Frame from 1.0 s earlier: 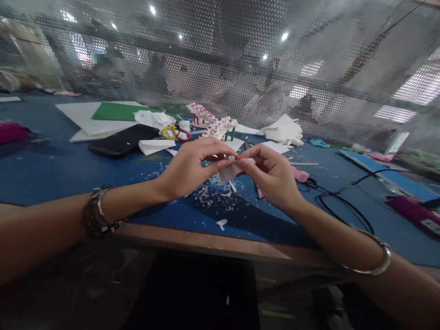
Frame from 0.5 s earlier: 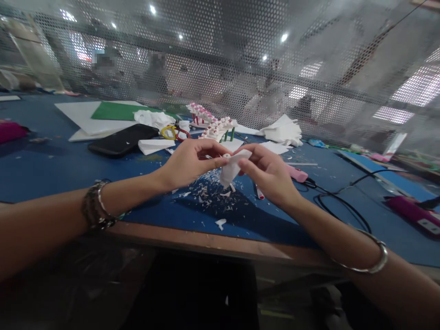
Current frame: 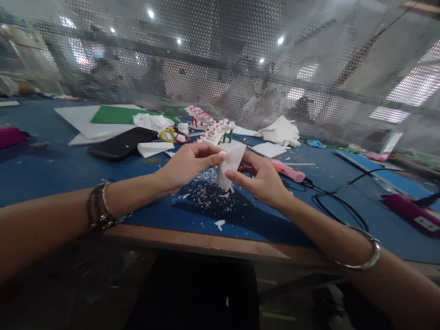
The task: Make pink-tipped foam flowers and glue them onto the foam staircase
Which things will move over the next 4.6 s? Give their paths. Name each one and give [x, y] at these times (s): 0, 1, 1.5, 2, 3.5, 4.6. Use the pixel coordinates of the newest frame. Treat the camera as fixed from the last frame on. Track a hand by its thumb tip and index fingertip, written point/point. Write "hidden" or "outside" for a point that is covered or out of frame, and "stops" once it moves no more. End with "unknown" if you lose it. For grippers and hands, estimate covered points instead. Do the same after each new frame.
white tissue-like flower piece: [229, 164] [225, 178] [222, 181] [224, 182] [225, 185] [230, 172]
left hand: [227, 158]/[227, 160] [229, 166]/[229, 170] [228, 169]/[227, 172] [230, 170]/[230, 173] [223, 161]/[231, 163] [229, 166]/[231, 164]
right hand: [224, 173]/[228, 170] [232, 170]/[233, 168] [231, 175]/[226, 170] [232, 170]/[230, 172] [233, 167]/[238, 169] [235, 170]/[236, 166]

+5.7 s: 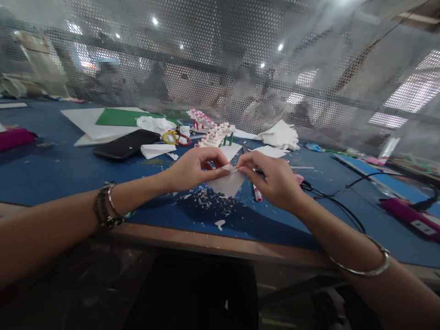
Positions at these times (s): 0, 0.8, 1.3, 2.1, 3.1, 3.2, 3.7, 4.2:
left hand: [229, 172]/[226, 173] [236, 173]/[235, 176] [231, 170]/[234, 175] [230, 169]/[230, 170] [230, 172]/[232, 170] [229, 170]/[233, 168] [230, 170]/[235, 167] [230, 167]/[229, 166]
right hand: [241, 168]/[238, 171] [235, 167]/[237, 169] stops

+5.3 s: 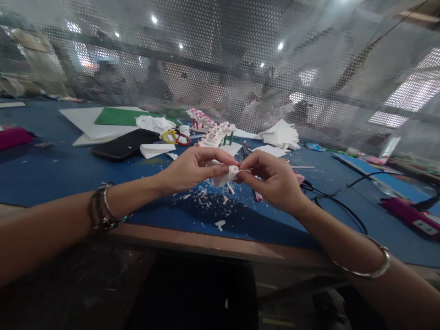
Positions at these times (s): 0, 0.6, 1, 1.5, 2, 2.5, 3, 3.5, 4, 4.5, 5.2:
white tissue-like flower piece: [227, 175] [231, 169] [233, 167] [226, 171] [225, 176] [224, 181] [225, 181] [222, 180] [226, 181] [227, 179] [226, 172]
left hand: [232, 171]/[236, 170] [232, 179]/[246, 166] [230, 171]/[242, 167] [227, 168]/[240, 158] [230, 168]/[235, 165] [230, 171]/[237, 170] [230, 168]/[232, 169] [228, 165]/[231, 166] [232, 168]/[234, 166] [233, 167]/[239, 162] [229, 167]/[240, 150]
right hand: [238, 175]/[241, 177] [240, 171]/[241, 176] [236, 173]/[240, 177] [238, 170]/[241, 173] [240, 170]/[243, 170] [244, 173]/[247, 174] [238, 175]/[234, 165] [238, 174]/[233, 171] [240, 169]/[237, 171] [238, 166]/[242, 167] [235, 168]/[235, 168]

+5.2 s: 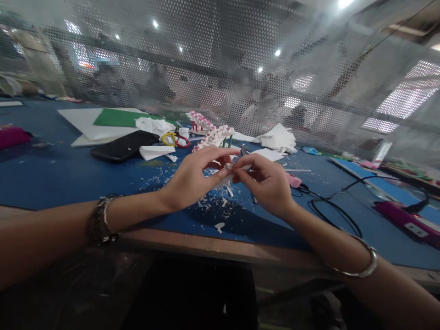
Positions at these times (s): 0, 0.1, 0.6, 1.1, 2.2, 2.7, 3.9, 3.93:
white tissue-like flower piece: [226, 175] [228, 176] [228, 176] [227, 176] [225, 181] [224, 185] [227, 185] [228, 185]
left hand: [230, 170]/[240, 154] [230, 171]/[237, 148] [232, 171]/[233, 155] [235, 170]/[240, 168] [233, 170]/[237, 171] [232, 170]/[238, 175] [235, 177]/[239, 171] [235, 176]/[239, 171]
right hand: [235, 171]/[235, 171] [236, 172]/[234, 171] [237, 175]/[244, 176] [235, 172]/[242, 173] [239, 173]/[237, 174] [239, 180]/[228, 178] [238, 174]/[237, 176] [238, 174]/[237, 175]

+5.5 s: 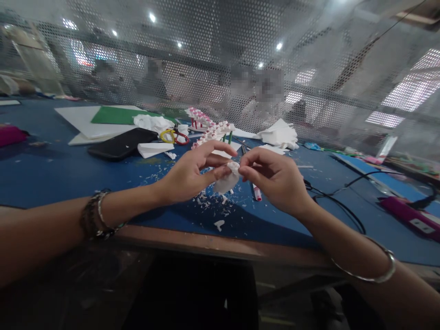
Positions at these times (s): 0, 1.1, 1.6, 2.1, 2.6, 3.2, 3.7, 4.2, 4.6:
white tissue-like flower piece: [228, 178] [228, 188] [225, 184] [225, 183] [226, 179] [227, 183] [231, 175] stops
left hand: [232, 171]/[237, 157] [231, 170]/[238, 173] [234, 171]/[235, 170] [233, 170]/[235, 170] [235, 173]/[236, 172] [235, 175]/[235, 173] [231, 172]/[233, 172] [225, 177]/[232, 176] [224, 176]/[232, 175]
right hand: [238, 169]/[243, 174] [237, 173]/[246, 179] [236, 178]/[242, 175] [240, 169]/[242, 173] [237, 173]/[241, 175] [235, 171]/[237, 173] [238, 176]/[238, 180] [323, 137]/[322, 145] [278, 165]/[292, 176]

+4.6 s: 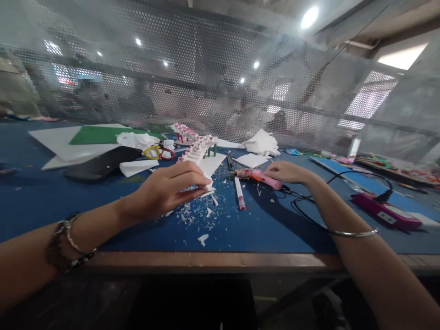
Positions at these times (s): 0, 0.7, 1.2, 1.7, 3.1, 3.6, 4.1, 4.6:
white tissue-like flower piece: [208, 187] [215, 202] [228, 192] [202, 171] [203, 171] [211, 184] [219, 195] [222, 195]
pink hot glue gun: [261, 178] [257, 166] [269, 150] [258, 145] [267, 140] [287, 183] stops
left hand: [202, 190]/[210, 189] [212, 198]/[213, 197] [232, 193]/[231, 192] [204, 179]/[201, 176] [202, 175]/[201, 177] [211, 178]/[203, 177] [218, 193]/[213, 190] [220, 197]/[218, 194]
right hand: [259, 173]/[272, 183] [256, 170]/[258, 173] [266, 150]/[272, 165] [256, 161]/[266, 155] [269, 155]/[275, 154] [262, 162]/[270, 170] [225, 193]/[243, 202] [225, 191]/[244, 202]

